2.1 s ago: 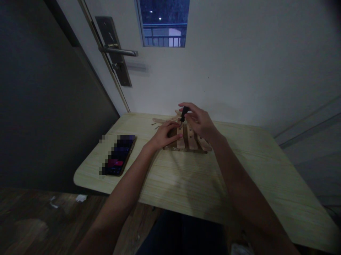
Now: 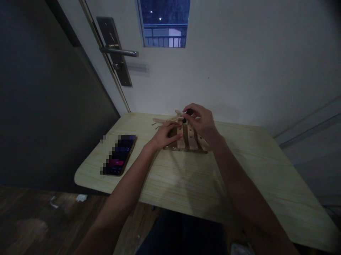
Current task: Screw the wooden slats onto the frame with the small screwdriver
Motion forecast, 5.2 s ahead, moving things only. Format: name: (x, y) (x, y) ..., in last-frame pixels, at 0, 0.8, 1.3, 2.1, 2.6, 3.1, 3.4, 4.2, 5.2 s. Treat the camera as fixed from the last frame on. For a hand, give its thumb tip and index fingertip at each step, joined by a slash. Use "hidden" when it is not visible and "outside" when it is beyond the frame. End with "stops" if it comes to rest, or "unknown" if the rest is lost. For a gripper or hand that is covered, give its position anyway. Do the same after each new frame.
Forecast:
right hand: (182, 115)/(183, 114) (182, 116)/(176, 108) (182, 117)/(177, 111) (182, 115)/(179, 108) (181, 116)/(181, 112) (184, 113)/(178, 106) (182, 114)/(181, 109) (185, 113)/(180, 108) (184, 114)/(177, 106)

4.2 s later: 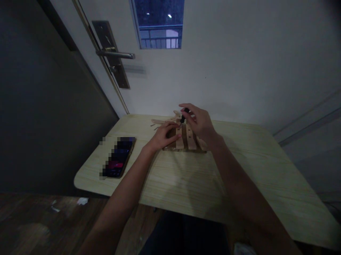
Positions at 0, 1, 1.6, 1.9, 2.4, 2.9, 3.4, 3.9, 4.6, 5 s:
right hand: (182, 113)/(178, 109) (182, 115)/(175, 106) (180, 115)/(185, 112) (182, 117)/(176, 108) (176, 120)/(176, 115) (180, 115)/(176, 112) (181, 115)/(175, 109) (177, 117)/(183, 116) (176, 118)/(180, 115) (182, 114)/(175, 108)

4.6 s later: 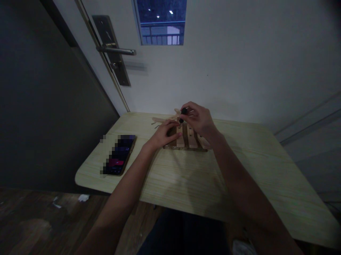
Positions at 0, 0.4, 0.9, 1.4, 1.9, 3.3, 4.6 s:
right hand: (177, 116)/(181, 113) (183, 112)/(176, 106) (177, 117)/(184, 114) (183, 117)/(174, 110) (177, 116)/(183, 115) (179, 115)/(179, 111) (182, 113)/(176, 108)

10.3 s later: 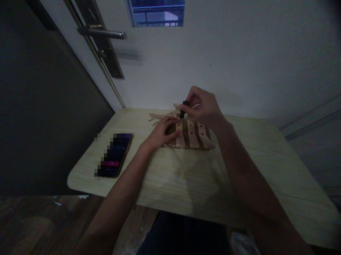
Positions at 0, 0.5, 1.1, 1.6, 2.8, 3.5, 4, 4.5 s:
right hand: (178, 107)/(181, 102) (179, 105)/(174, 100) (179, 105)/(174, 99) (173, 109)/(183, 105) (178, 107)/(177, 109) (174, 108)/(180, 106) (175, 112)/(178, 108) (180, 107)/(174, 102)

